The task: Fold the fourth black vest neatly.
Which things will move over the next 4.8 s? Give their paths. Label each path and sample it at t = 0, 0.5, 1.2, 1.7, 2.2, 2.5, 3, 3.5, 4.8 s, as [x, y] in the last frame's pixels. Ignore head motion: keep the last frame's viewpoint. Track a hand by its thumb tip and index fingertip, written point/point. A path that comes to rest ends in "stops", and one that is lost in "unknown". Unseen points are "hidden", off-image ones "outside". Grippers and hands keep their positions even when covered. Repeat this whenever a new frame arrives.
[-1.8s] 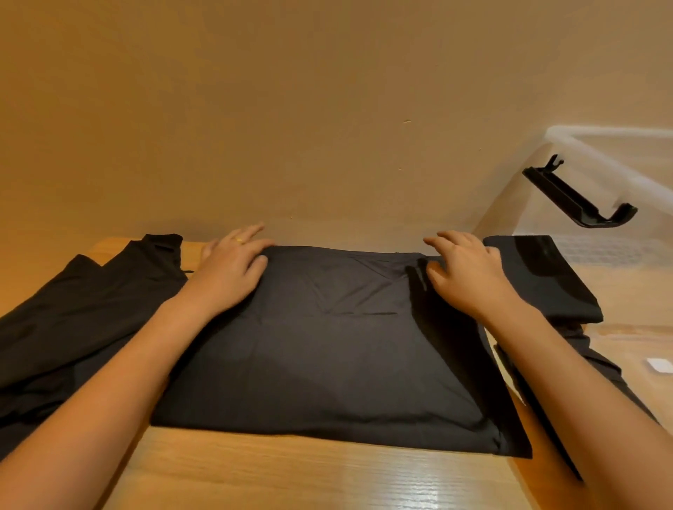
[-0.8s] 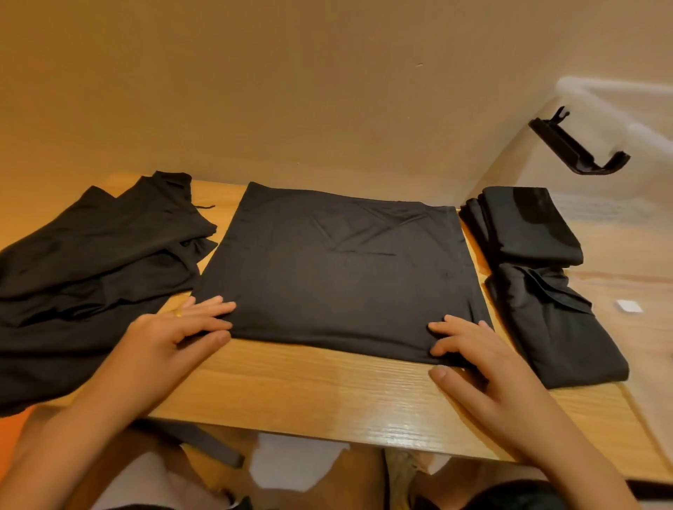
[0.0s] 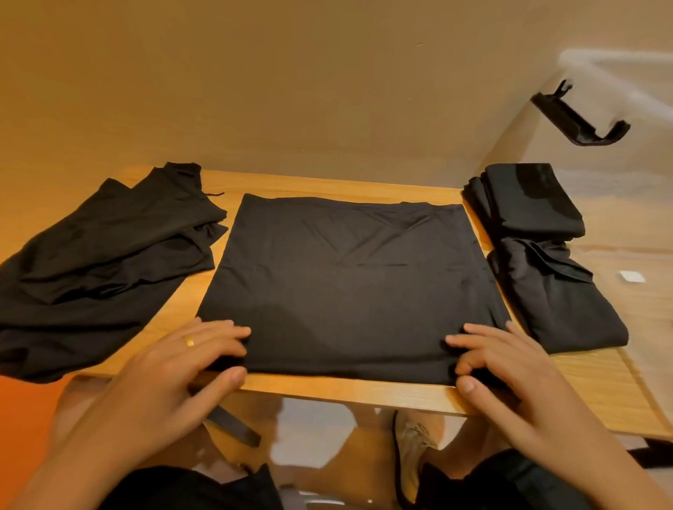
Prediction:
left hand: [243, 369]/[253, 353] [300, 333]/[313, 288] [246, 344]/[258, 291] [327, 221]/[320, 200] [291, 208]/[284, 190] [313, 218]/[311, 197] [284, 216]/[275, 194] [284, 215]/[274, 189] [262, 355]/[282, 314]
right hand: [461, 377]/[454, 379] [382, 347]/[365, 305] [436, 352]/[415, 303] [363, 233]/[366, 209] [411, 219]/[420, 199] [393, 232]/[397, 207] [405, 228]/[409, 205] [410, 227]/[410, 206] [444, 363]/[423, 330]

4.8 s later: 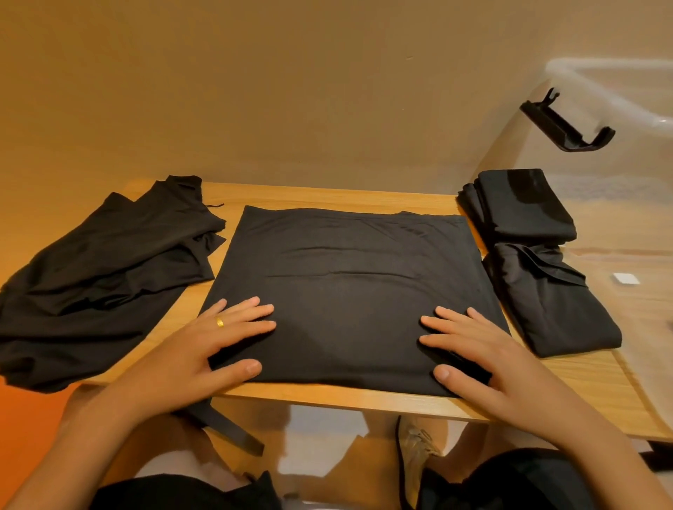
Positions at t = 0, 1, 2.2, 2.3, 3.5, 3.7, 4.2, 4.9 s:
left hand: [259, 361]/[279, 321] [222, 364]/[237, 364] [191, 343]/[211, 327] [191, 340]/[202, 327] [222, 297]/[228, 274] [224, 299]/[229, 277] [225, 300]/[227, 276] [248, 230]/[249, 213]
right hand: [438, 366]/[417, 334] [458, 385]/[440, 377] [516, 374]/[486, 379] [513, 357]/[490, 362] [476, 307]/[473, 285] [474, 312]/[472, 288] [474, 311]/[473, 291] [451, 244]/[440, 233]

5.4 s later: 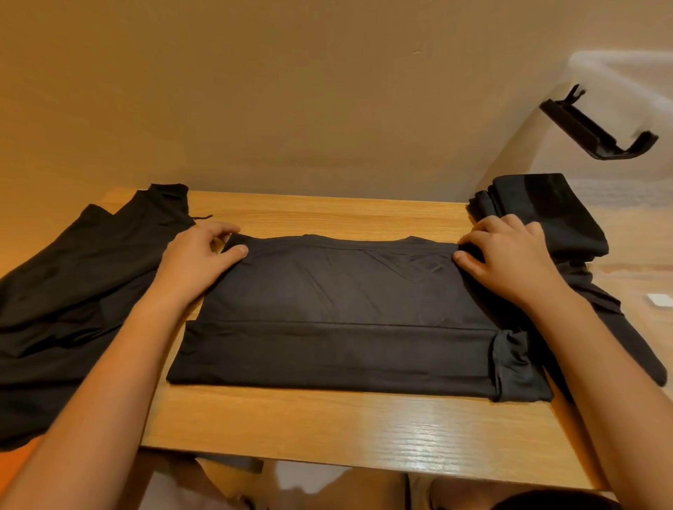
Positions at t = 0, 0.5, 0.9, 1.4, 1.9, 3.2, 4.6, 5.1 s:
black vest with white size label: [352, 318] [353, 317] [352, 318] [357, 318] [353, 315] [356, 332] stops
left hand: [246, 248]/[240, 228] [233, 231]/[232, 209] [247, 241]/[242, 212] [304, 241]/[308, 223] [295, 238]/[309, 221] [249, 297]/[265, 287] [293, 300]/[293, 261] [303, 309]/[308, 263]
right hand: [454, 250]/[461, 243] [454, 254]/[455, 242] [459, 255]/[450, 231] [436, 242]/[441, 228] [427, 242]/[417, 236] [464, 314]/[444, 304] [416, 324]/[414, 271] [468, 282]/[453, 255]

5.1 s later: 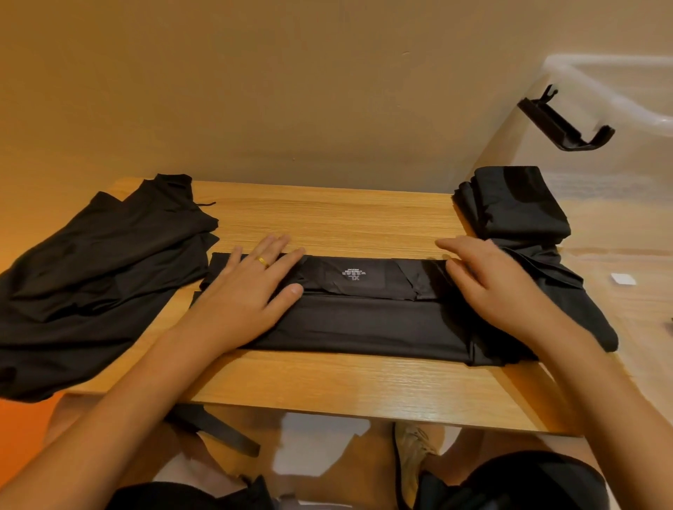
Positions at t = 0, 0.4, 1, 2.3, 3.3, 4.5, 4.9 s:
black vest with white size label: [349, 309] [346, 308] [348, 305] [379, 310] [382, 303] [359, 270] [358, 271]
left hand: [300, 281]/[304, 243] [307, 257]/[300, 232] [249, 249]/[245, 250] [340, 429]/[373, 372] [346, 365]/[369, 358] [318, 213]/[325, 218] [309, 210]/[314, 218]
right hand: [448, 260]/[435, 237] [452, 266]/[451, 258] [449, 265]/[452, 265] [478, 352]/[438, 338] [469, 377]/[436, 356] [377, 202]/[371, 213] [369, 215]/[371, 206]

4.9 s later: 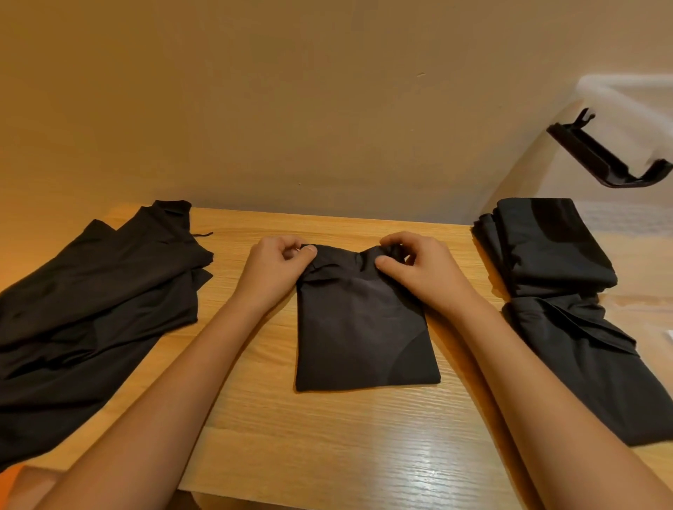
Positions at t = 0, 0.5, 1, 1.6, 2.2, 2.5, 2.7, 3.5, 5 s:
black vest with white size label: [364, 321] [361, 317] [358, 323] [358, 323] [358, 323] [353, 319] [353, 321] [357, 364] [349, 339]
left hand: [311, 245]/[316, 255] [309, 242]/[312, 239] [345, 269]/[345, 234] [342, 284]/[333, 247] [313, 261]/[324, 237] [327, 390]/[342, 352] [324, 390]/[340, 358] [303, 346]/[307, 302] [322, 296]/[325, 266]
right hand: [378, 252]/[380, 241] [383, 244]/[386, 228] [356, 269]/[351, 240] [355, 288]/[356, 251] [395, 287]/[385, 263] [412, 404]/[389, 357] [409, 390]/[390, 359] [424, 345]/[407, 329] [362, 289]/[349, 273]

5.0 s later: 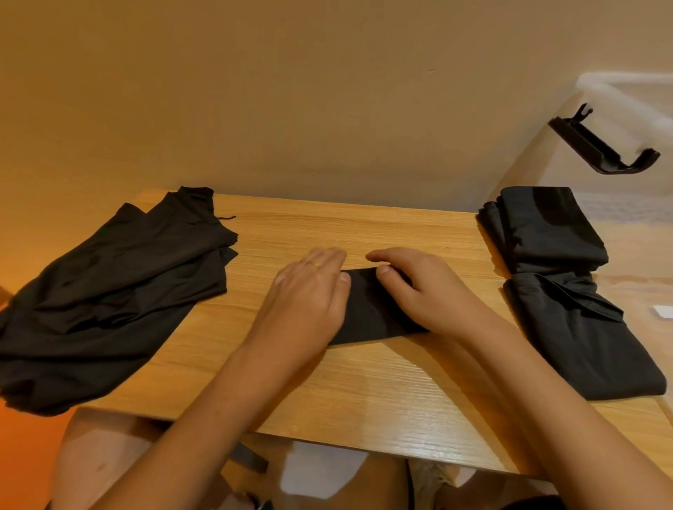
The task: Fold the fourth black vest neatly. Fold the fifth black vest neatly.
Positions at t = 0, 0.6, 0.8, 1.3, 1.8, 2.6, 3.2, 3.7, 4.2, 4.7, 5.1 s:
black vest with white size label: [366, 307] [359, 308] [359, 308] [356, 306] [362, 299] [533, 306] [604, 317] [582, 320] stops
left hand: [344, 267]/[345, 243] [329, 299]/[319, 261] [304, 304]/[288, 263] [319, 302]/[285, 257] [319, 295]/[296, 240] [478, 274]/[503, 264] [570, 267]/[606, 274] [562, 273]/[595, 277] [586, 283]/[589, 250] [489, 271]/[491, 246] [309, 280]/[311, 255]
right hand: [378, 263]/[365, 251] [381, 297]/[376, 265] [405, 293]/[408, 262] [393, 298]/[397, 291] [400, 291]/[418, 234] [591, 337]/[604, 292] [607, 375]/[661, 328] [634, 382]/[664, 339] [593, 342]/[592, 301] [554, 317]/[546, 291] [349, 276]/[354, 269]

